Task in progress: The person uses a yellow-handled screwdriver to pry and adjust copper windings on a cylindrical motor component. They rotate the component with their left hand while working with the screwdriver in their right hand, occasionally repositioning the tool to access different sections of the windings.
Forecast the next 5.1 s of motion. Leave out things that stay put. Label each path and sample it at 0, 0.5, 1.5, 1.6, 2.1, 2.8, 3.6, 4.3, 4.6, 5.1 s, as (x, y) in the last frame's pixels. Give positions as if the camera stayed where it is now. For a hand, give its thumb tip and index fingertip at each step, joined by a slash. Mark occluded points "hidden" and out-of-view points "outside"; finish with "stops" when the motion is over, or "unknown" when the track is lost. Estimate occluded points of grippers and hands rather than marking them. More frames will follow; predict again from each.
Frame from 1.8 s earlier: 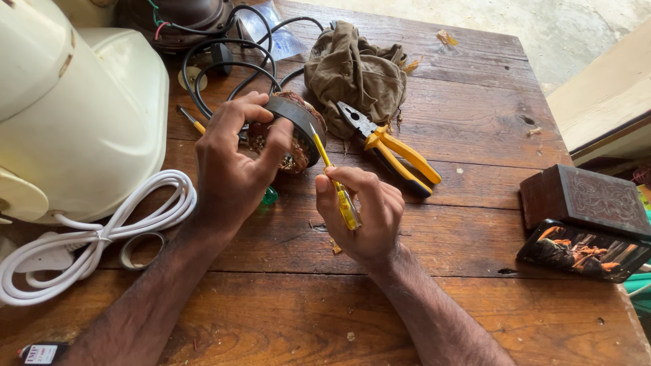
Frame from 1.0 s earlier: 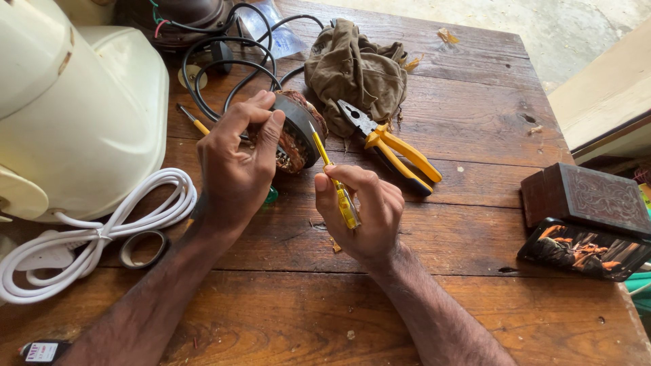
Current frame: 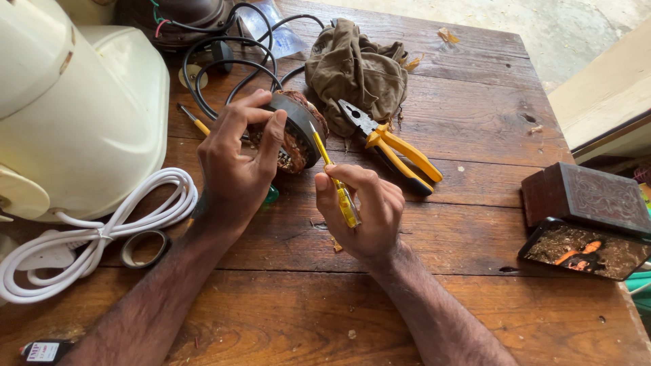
left hand: (281, 116)/(270, 117) (276, 130)/(269, 117) (274, 121)/(266, 120) stops

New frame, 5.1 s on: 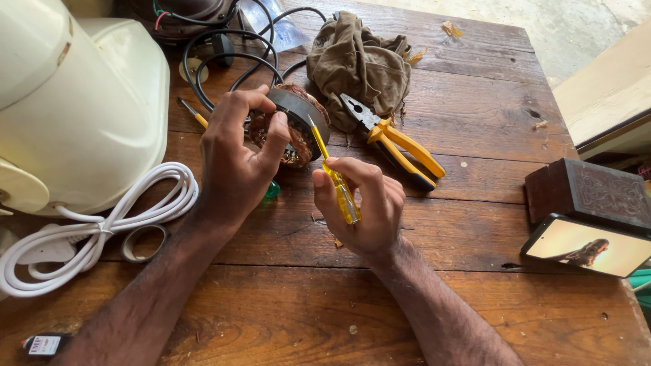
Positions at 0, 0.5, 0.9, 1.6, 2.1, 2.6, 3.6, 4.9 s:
cylindrical motor stator with copper windings: (291, 124) (293, 125) (288, 129) (292, 123) (294, 127) (302, 132) stops
left hand: (278, 116)/(269, 110) (279, 115)/(274, 113) (263, 107)/(258, 112) (291, 117)/(279, 114) (277, 110)/(274, 112) (282, 109)/(280, 111) (285, 123)/(274, 119) (291, 124)/(275, 110)

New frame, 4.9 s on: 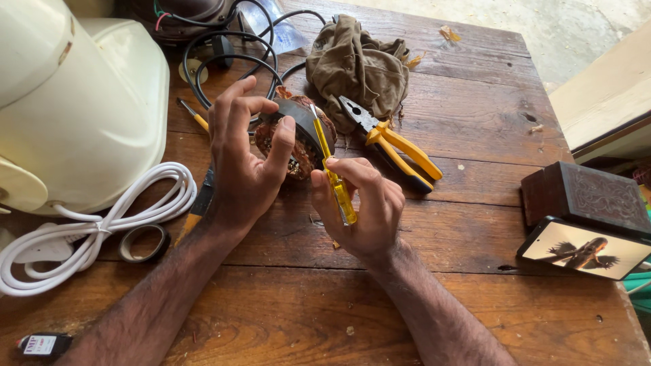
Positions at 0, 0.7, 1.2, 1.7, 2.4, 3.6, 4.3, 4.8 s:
yellow translucent-handled screwdriver: (334, 173) (333, 172) (330, 171) (337, 160) (334, 173) (353, 194) (345, 193) (348, 187)
left hand: (287, 125)/(271, 111) (281, 114)/(274, 117) (288, 124)/(274, 123) (301, 146)/(279, 113) (312, 156)/(289, 110) (315, 153)/(290, 108) (316, 157)/(294, 112) (328, 161)/(296, 112)
right hand: (315, 174)/(333, 163) (315, 175)/(336, 162) (312, 173)/(333, 159) (321, 158)/(335, 148) (321, 173)/(330, 163) (326, 182)/(332, 166) (324, 174)/(323, 166) (326, 173)/(325, 165)

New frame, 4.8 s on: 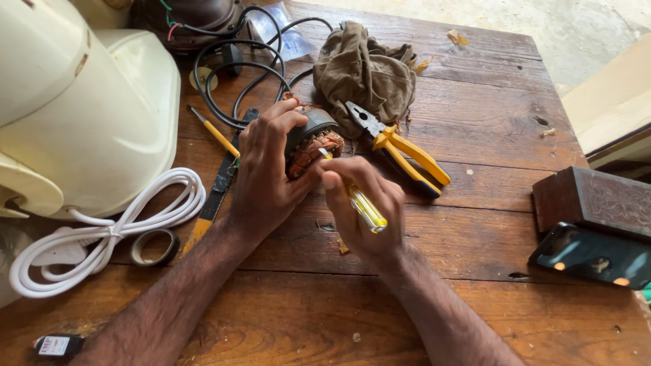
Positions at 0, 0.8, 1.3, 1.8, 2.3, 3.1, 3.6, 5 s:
cylindrical motor stator with copper windings: (310, 139) (304, 141) (307, 143) (296, 143) (291, 142) (289, 142) (295, 144) (287, 150)
yellow translucent-handled screwdriver: (354, 193) (375, 185) (397, 150) (383, 150) (356, 159) (347, 188) (324, 183) (329, 186)
left hand: (334, 166)/(302, 117) (317, 158)/(300, 121) (322, 150)/(313, 142) (309, 142)/(293, 143) (297, 140)/(293, 137) (284, 124)/(288, 130) (286, 121)/(288, 133) (278, 121)/(282, 134)
right hand: (332, 179)/(331, 171) (350, 163)/(345, 153) (388, 139)/(385, 140) (373, 141)/(375, 135) (345, 151)/(385, 144) (328, 181)/(373, 187) (309, 178)/(346, 176) (323, 182)/(359, 186)

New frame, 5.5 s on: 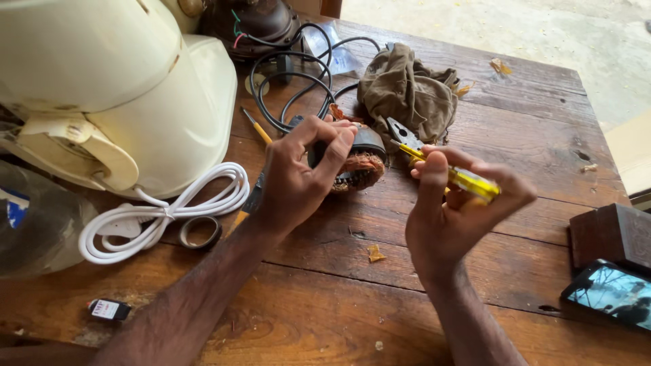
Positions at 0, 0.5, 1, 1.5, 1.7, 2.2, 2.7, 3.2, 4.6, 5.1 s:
cylindrical motor stator with copper windings: (350, 157) (349, 157) (351, 159) (355, 162) (357, 164) (351, 159) (353, 163) (363, 173) (376, 182) (369, 177)
yellow translucent-handled screwdriver: (448, 171) (431, 163) (416, 158) (416, 160) (415, 169) (416, 161) (414, 161) (421, 168) (427, 173) (429, 166)
left hand: (348, 137)/(346, 144) (373, 183)/(369, 145) (380, 196)/(372, 144) (380, 193)/(378, 152) (380, 193)/(380, 151) (373, 186)/(371, 144) (378, 194)/(376, 152) (381, 203)/(390, 167) (387, 217)/(408, 179) (384, 205)/(398, 168)
right hand: (439, 159)/(483, 164) (423, 151)/(459, 149) (418, 140)/(440, 133) (414, 146)/(433, 137) (413, 148)/(434, 141) (414, 144)/(437, 141) (411, 145)/(434, 142) (414, 152)/(437, 144) (419, 159)/(439, 150) (423, 149)/(447, 143)

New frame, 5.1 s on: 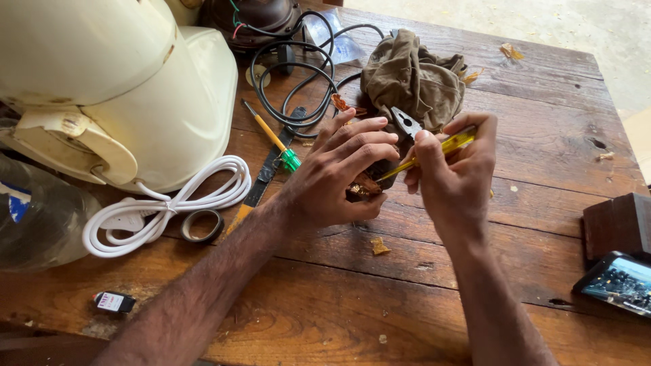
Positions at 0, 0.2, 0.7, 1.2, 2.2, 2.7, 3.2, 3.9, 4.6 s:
cylindrical motor stator with copper windings: (366, 166) (362, 166) (364, 168) (365, 165) (358, 146) (350, 141) (365, 142) stops
yellow translucent-handled screwdriver: (429, 154) (425, 157) (419, 159) (432, 166) (425, 157) (397, 167) (402, 168) stops
left hand: (382, 195)/(396, 156) (377, 193)/(390, 157) (382, 202)/(394, 158) (384, 193)/(393, 151) (377, 174)/(363, 159) (373, 161)/(360, 158) (376, 161)/(360, 159) (377, 171)/(380, 152) (369, 175)/(371, 158)
right hand: (423, 135)/(448, 129) (419, 134)/(446, 131) (409, 141)/(434, 133) (425, 145)/(441, 139) (404, 143)/(414, 122) (353, 174)/(376, 114) (368, 164)/(396, 114) (370, 172)/(394, 120) (372, 171)/(394, 119)

